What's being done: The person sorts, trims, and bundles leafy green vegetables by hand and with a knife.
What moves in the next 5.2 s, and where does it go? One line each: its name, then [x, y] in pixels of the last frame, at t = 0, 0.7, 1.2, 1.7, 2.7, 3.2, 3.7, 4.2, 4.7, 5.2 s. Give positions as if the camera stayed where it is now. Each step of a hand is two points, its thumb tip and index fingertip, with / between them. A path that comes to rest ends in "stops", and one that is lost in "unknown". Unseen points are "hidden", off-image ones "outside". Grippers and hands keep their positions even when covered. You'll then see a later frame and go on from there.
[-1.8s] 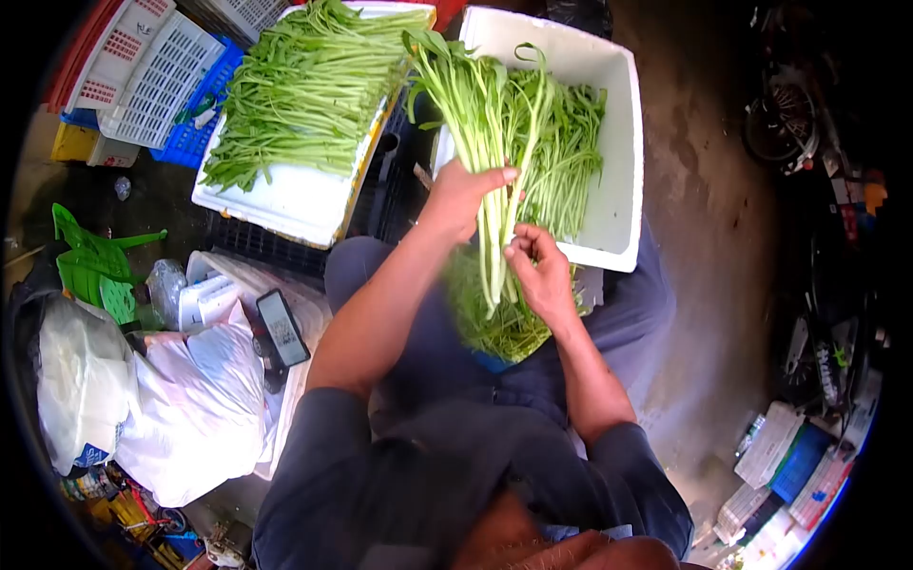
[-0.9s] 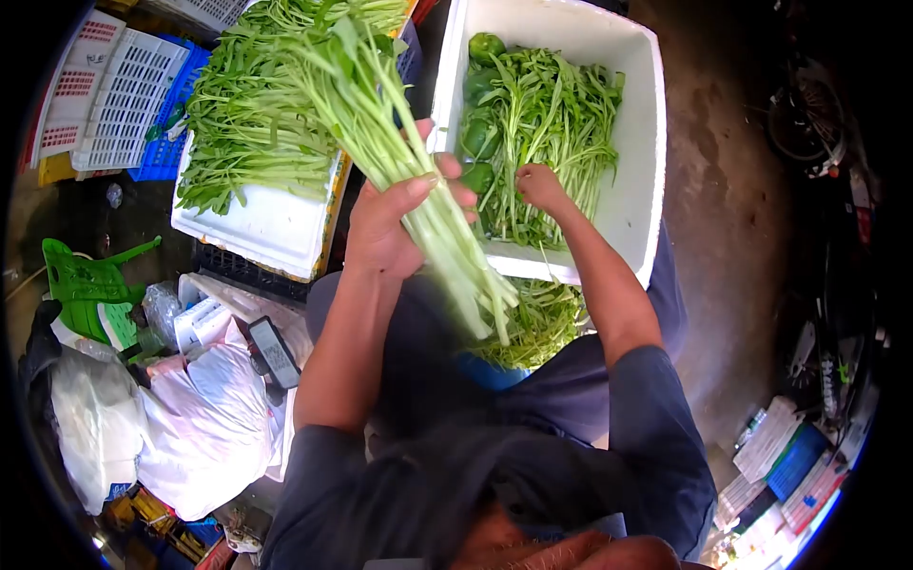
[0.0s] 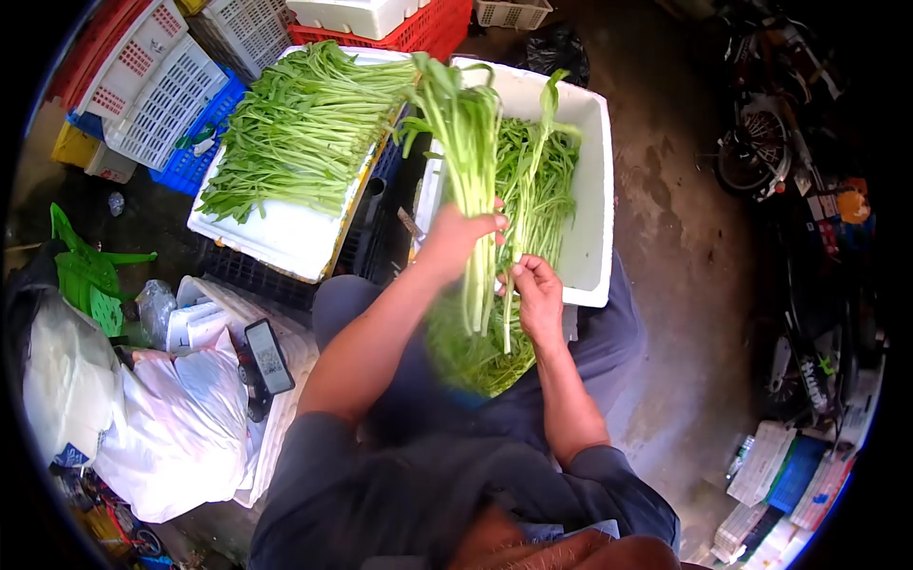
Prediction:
bunch of water spinach: [472, 185] [493, 218] [493, 217] [506, 219] [465, 217] [477, 210] [483, 213] [479, 213] [487, 230] [491, 237]
left hand: [502, 219]/[499, 206] [514, 258]/[517, 237] [512, 256]/[517, 241] [511, 266]/[516, 251] [482, 222]/[489, 208] [490, 234]/[496, 218] [500, 238]/[503, 221] [495, 238]/[498, 224] [501, 241]/[509, 230] [509, 261]/[512, 250]
right hand: [515, 266]/[511, 264] [520, 240]/[543, 206] [523, 249]/[524, 262] [533, 254]/[542, 248] [506, 286]/[504, 287] [502, 265]/[505, 276] [515, 257]/[513, 264] [494, 270]/[498, 274] [537, 311]/[545, 294] [516, 276]/[509, 278]

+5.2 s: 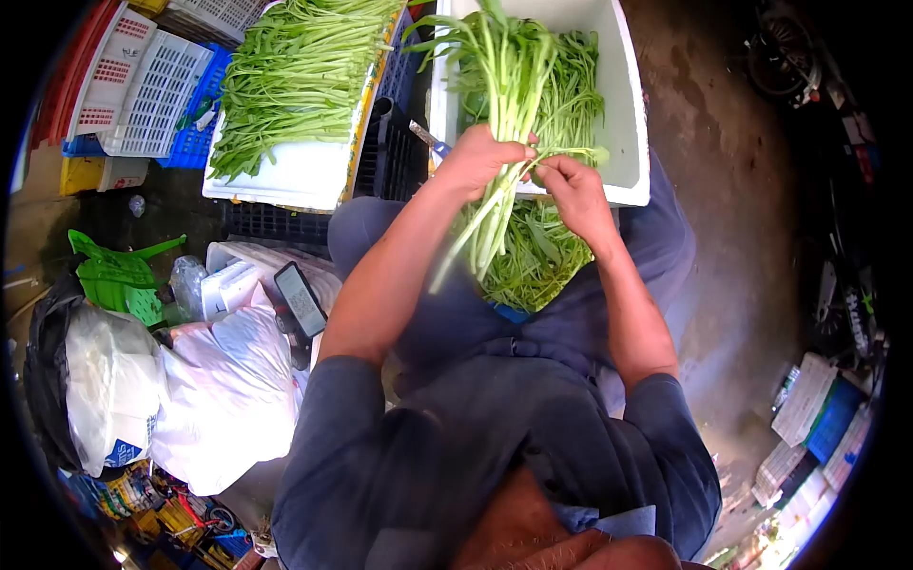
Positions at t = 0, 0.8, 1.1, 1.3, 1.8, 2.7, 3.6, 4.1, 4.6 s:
bunch of water spinach: [506, 128] [489, 117] [483, 126] [490, 120] [467, 97] [422, 70] [482, 102] [476, 107] [465, 97]
left hand: [531, 152]/[533, 141] [520, 126]/[516, 113] [510, 124]/[511, 117] [516, 127]/[521, 121] [482, 111]/[498, 90] [443, 78]/[448, 67] [510, 121]/[510, 106] [500, 115]/[497, 104] [485, 96]/[489, 94]
right hand: [542, 169]/[535, 172] [504, 232]/[521, 219] [530, 208]/[526, 204] [530, 200]/[523, 193] [510, 187]/[504, 174] [527, 108]/[533, 117] [514, 175]/[528, 161] [522, 179]/[521, 179] [550, 233]/[549, 201]

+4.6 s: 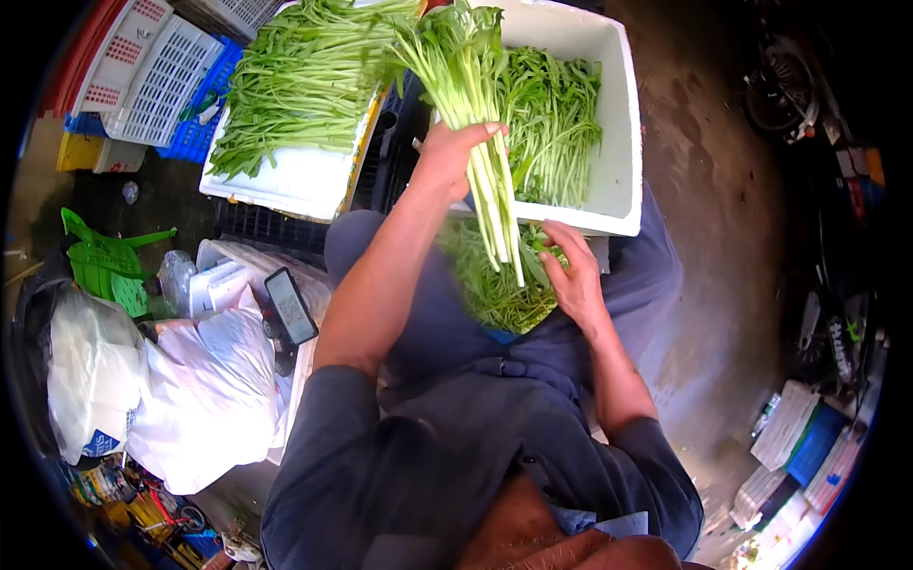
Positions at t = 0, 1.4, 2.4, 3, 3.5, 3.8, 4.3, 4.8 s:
bunch of water spinach: [474, 121] [472, 124] [398, 83] [450, 102] [489, 130] [491, 128] [477, 121] [487, 129]
left hand: [494, 122]/[496, 120] [498, 135]/[492, 128] [419, 84]/[418, 75] [477, 108]/[477, 103] [520, 147]/[519, 136] [518, 149]/[518, 138] [499, 136]/[500, 125] [506, 147]/[506, 131]
right hand: [544, 258]/[545, 228] [540, 172]/[535, 184] [499, 170]/[509, 180] [544, 163]/[550, 173] [517, 239]/[527, 241] [509, 243]/[519, 243] [547, 243]/[548, 248] [529, 171]/[532, 189]

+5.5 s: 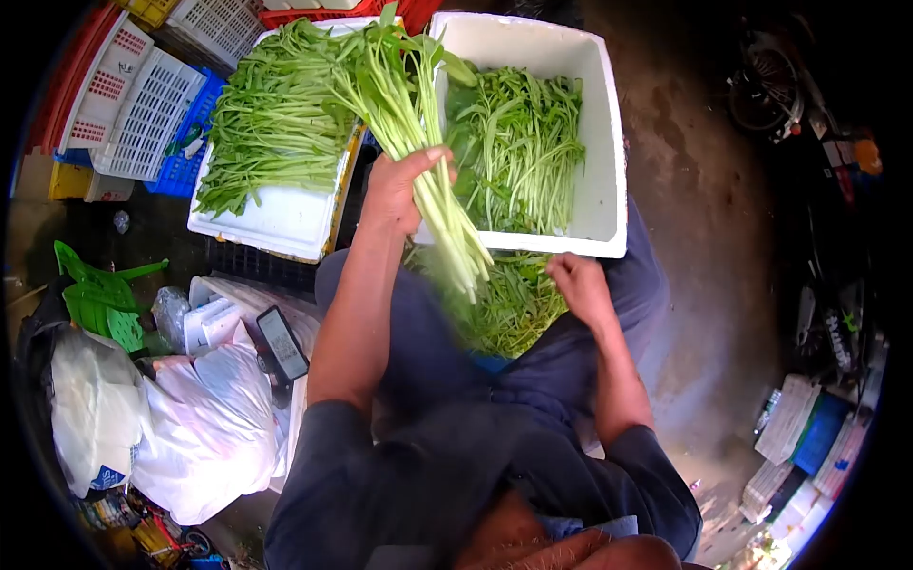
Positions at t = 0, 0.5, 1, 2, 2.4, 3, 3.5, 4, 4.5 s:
bunch of water spinach: [417, 154] [406, 135] [413, 137] [473, 166] [481, 166] [445, 159] [453, 173] [470, 191] [463, 181]
left hand: [437, 150]/[439, 143] [436, 143]/[433, 143] [434, 140]/[435, 140] [493, 186]/[489, 159] [504, 189]/[500, 164] [463, 162]/[460, 150] [457, 180]/[472, 157] [481, 193]/[494, 184] [475, 175]/[487, 180]
right hand: [552, 268]/[555, 262] [487, 209]/[494, 212] [527, 166]/[525, 169] [514, 255]/[509, 240] [510, 226]/[511, 217] [512, 275]/[521, 282] [533, 257]/[547, 210] [519, 222]/[517, 220] [512, 255]/[513, 221]

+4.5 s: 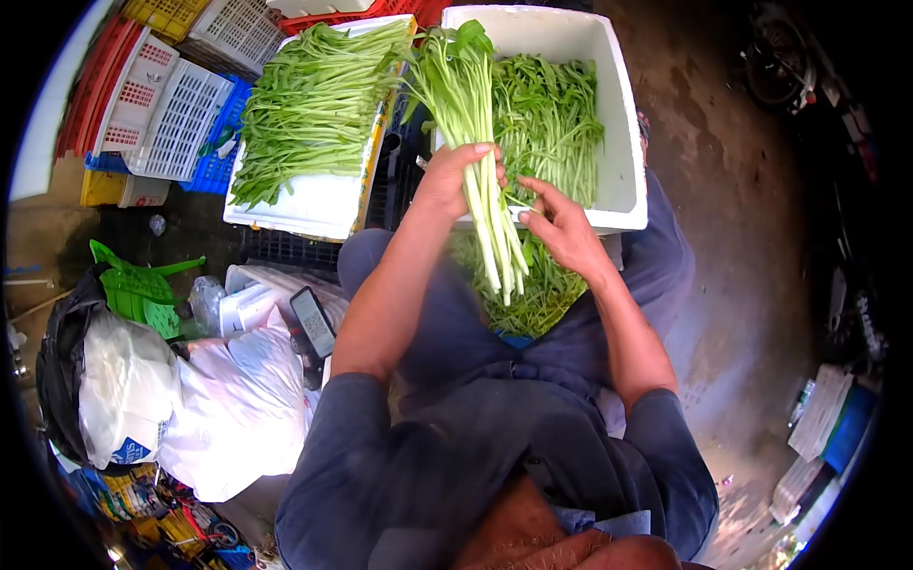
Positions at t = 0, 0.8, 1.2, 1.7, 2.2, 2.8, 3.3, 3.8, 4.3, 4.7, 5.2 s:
bunch of water spinach: [472, 150] [438, 144] [498, 149] [536, 190] [512, 178] [450, 115] [240, 252] [340, 317] [442, 327] [436, 360] [254, 276]
blue-handled knife: [426, 170] [426, 170] [426, 170] [426, 170] [426, 170] [426, 170] [444, 190] [488, 209] [532, 300] [557, 340] [557, 285]
left hand: [482, 143]/[495, 148] [439, 122]/[440, 117] [518, 159]/[514, 146] [560, 228]/[562, 210] [582, 303]/[618, 246] [480, 131]/[461, 90] [142, 266]/[144, 234] [350, 291]/[356, 279] [490, 316]/[486, 306] [492, 329]/[488, 307] [290, 247]/[287, 221]
right hand: [523, 216]/[523, 186] [557, 279]/[563, 262] [530, 259]/[555, 202] [550, 287]/[542, 259] [585, 276]/[569, 239] [571, 53]/[550, 4] [461, 202]/[465, 182] [504, 235]/[494, 218] [537, 315]/[540, 296] [566, 357]/[572, 347] [568, 305]/[566, 301]

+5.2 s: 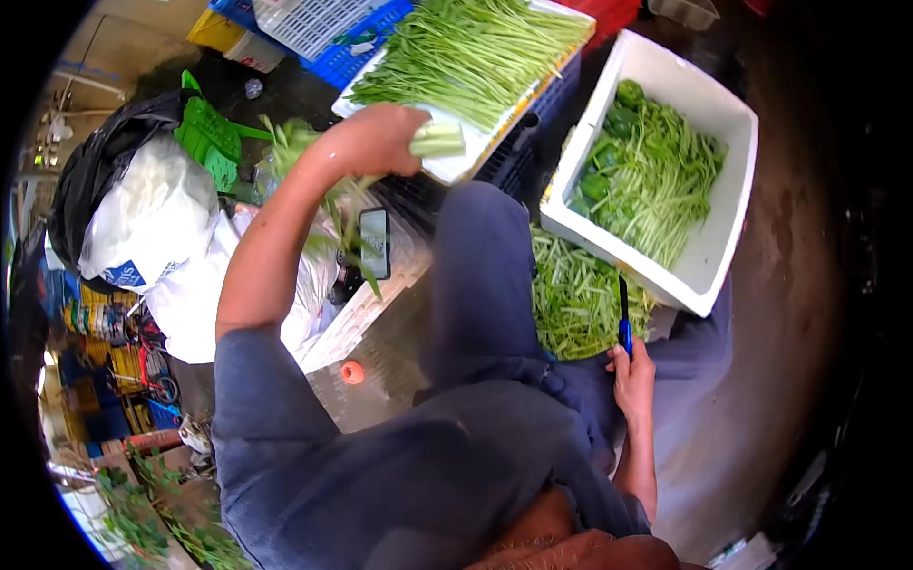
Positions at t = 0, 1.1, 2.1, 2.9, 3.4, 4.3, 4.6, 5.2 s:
bunch of water spinach: [349, 171] [432, 89] [439, 87] stops
blue-handled knife: [625, 323] [593, 243] [568, 216] [570, 224] [614, 184] [582, 180] stops
left hand: [414, 161]/[421, 136] [466, 117]/[475, 78] [380, 62]/[379, 65] [366, 48]/[373, 44] [552, 260]/[574, 237] [656, 262]/[658, 252] [642, 251]/[642, 243] [646, 232]/[647, 223]
right hand: [620, 346]/[619, 342] [595, 271]/[598, 271] [569, 239]/[574, 237] [569, 245]/[573, 244] [611, 207]/[611, 209] [653, 215]/[653, 220] [645, 208]/[651, 218] [639, 208]/[657, 217]

